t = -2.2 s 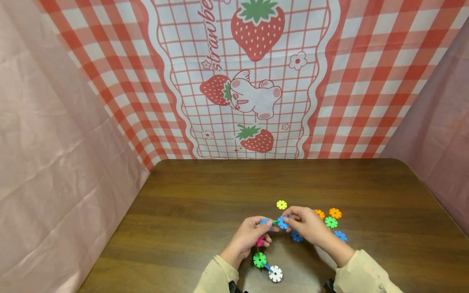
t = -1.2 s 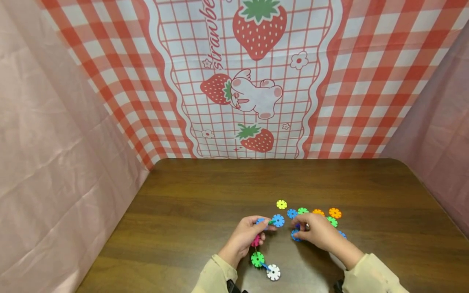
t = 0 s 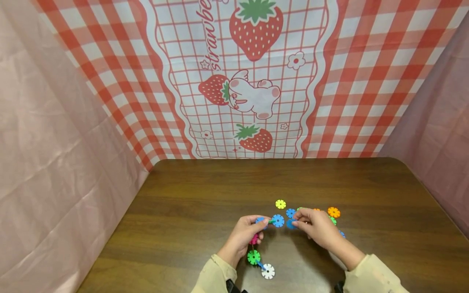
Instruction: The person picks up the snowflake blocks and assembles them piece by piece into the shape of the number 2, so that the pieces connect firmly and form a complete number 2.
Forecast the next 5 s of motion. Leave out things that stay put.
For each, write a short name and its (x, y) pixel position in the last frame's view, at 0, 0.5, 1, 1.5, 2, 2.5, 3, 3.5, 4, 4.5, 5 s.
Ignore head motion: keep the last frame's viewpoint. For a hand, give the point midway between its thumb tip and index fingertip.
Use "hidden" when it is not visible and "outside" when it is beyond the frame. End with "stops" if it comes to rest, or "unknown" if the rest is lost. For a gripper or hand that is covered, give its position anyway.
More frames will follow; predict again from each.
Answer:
multicolored snowflake block chain: (254, 240) (254, 241) (256, 240) (253, 241) (254, 243) (252, 257) (252, 260) (252, 264) stops
blue snowflake block: (292, 224) (289, 221) (288, 220) (287, 221) (287, 221) (285, 219) (286, 220) (286, 222) (285, 220) (285, 220) (282, 223)
left hand: (274, 220) (275, 221) (275, 220) (274, 221) (275, 217) (282, 221) (283, 223) (284, 226) stops
right hand: (297, 222) (295, 219) (293, 221) (291, 223) (291, 222) (289, 220) (288, 221) (289, 223) (287, 222) (286, 223) (285, 225)

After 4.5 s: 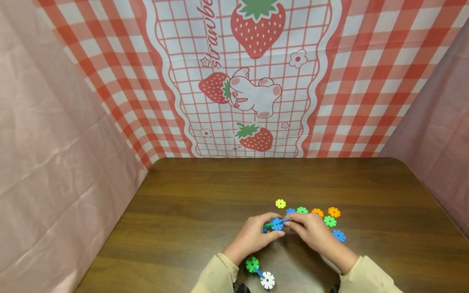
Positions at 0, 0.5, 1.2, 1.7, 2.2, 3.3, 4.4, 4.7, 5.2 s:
multicolored snowflake block chain: (252, 263) (250, 263) (248, 263) (247, 263) (244, 260) (241, 255) (241, 259) stops
blue snowflake block: (285, 221) (283, 223) (282, 224) (280, 224) (275, 221) (269, 213) (272, 217) (273, 218) (276, 219)
yellow snowflake block: (281, 203) (281, 203) (281, 203) (281, 203) (281, 203) (281, 203) (285, 213) (285, 216) (285, 219)
left hand: (286, 224) (286, 226) (282, 227) (280, 226) (277, 224) (270, 217) (274, 221) (275, 222) (279, 224)
right hand: (286, 223) (285, 225) (286, 226) (290, 224) (292, 218) (282, 203) (290, 211) stops

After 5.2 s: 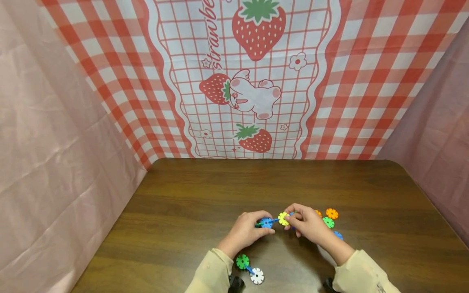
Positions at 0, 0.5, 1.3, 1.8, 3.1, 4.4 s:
right hand: (288, 215) (286, 218) (286, 219) (289, 215) (298, 222) (293, 223)

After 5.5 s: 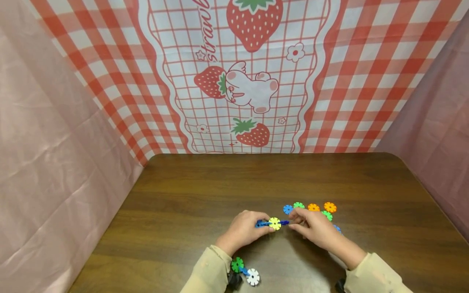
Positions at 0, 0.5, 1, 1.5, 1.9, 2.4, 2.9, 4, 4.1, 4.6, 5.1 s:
multicolored snowflake block chain: (237, 264) (236, 264) (236, 264) (237, 263) (237, 264) (237, 263) (235, 261) (241, 210) (242, 207) (241, 200) (247, 194)
blue snowflake block: (265, 223) (265, 223) (264, 223) (265, 223) (266, 223) (266, 223) (265, 222) (265, 214) (265, 212) stops
yellow snowflake block: (275, 223) (273, 223) (273, 223) (274, 223) (275, 223) (275, 223) (274, 223) (274, 215) (274, 214) (273, 213) (275, 216)
blue snowflake block: (338, 229) (338, 229) (335, 230) (316, 226) (300, 223) (294, 224) (291, 224) (291, 221) (292, 220) (289, 222) (286, 226)
left hand: (277, 224) (276, 224) (276, 223) (277, 223) (277, 226) (278, 226) (276, 225) (290, 236) (293, 239) (285, 216) (286, 222)
right hand: (292, 223) (325, 227) (336, 229) (317, 222) (302, 219) (296, 219) (293, 220) (294, 218) (295, 217) (293, 220) (289, 228)

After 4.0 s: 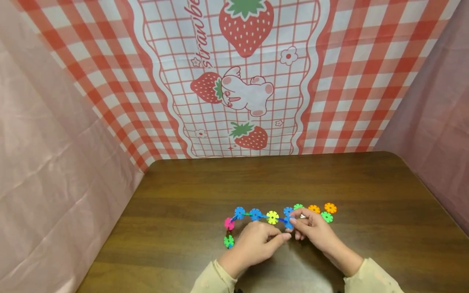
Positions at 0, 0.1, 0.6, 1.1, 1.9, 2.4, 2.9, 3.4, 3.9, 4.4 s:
multicolored snowflake block chain: (240, 213) (241, 210) (240, 203) (246, 197) (244, 194) (243, 195) (242, 196) (244, 197) (246, 198) (250, 196)
dark blue snowflake block: (281, 221) (282, 219) (280, 220) (279, 225) (269, 224) stops
blue snowflake block: (289, 223) (290, 221) (287, 224) (285, 228) (275, 227) (276, 228) (276, 227) (276, 227) hidden hidden
white snowflake block: (303, 216) (303, 216) (303, 216) (303, 216) (305, 218) (307, 218) (297, 217) (282, 222) stops
left hand: (289, 237) (292, 240) (283, 218) (285, 223) (275, 224) stops
right hand: (293, 219) (294, 218) (292, 222) (288, 230) (307, 218) (309, 218) (299, 215) (285, 218) (281, 221) (282, 223)

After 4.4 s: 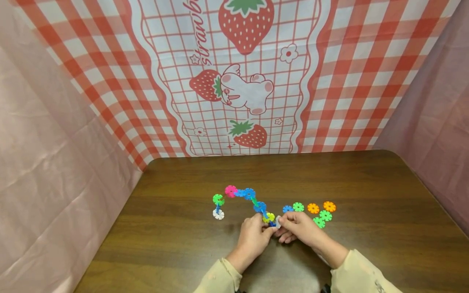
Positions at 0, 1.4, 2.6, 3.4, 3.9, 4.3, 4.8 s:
multicolored snowflake block chain: (249, 195) (250, 193) (241, 197) (236, 195) (236, 196) (240, 197) (245, 197)
blue snowflake block: (265, 213) (266, 211) (257, 213) (254, 212) (254, 212) (258, 214) (261, 215)
yellow snowflake block: (270, 217) (271, 215) (263, 217) (259, 215) (260, 216) (264, 217) (267, 219)
white snowflake block: (278, 222) (278, 221) (272, 220) (268, 219) (269, 218) (273, 220) (276, 224)
green snowflake block: (320, 222) (320, 222) hidden (317, 222) (308, 222) (290, 217) (283, 217)
right hand: (282, 222) (282, 219) (294, 222) (321, 223) (313, 220) (295, 214) (288, 213)

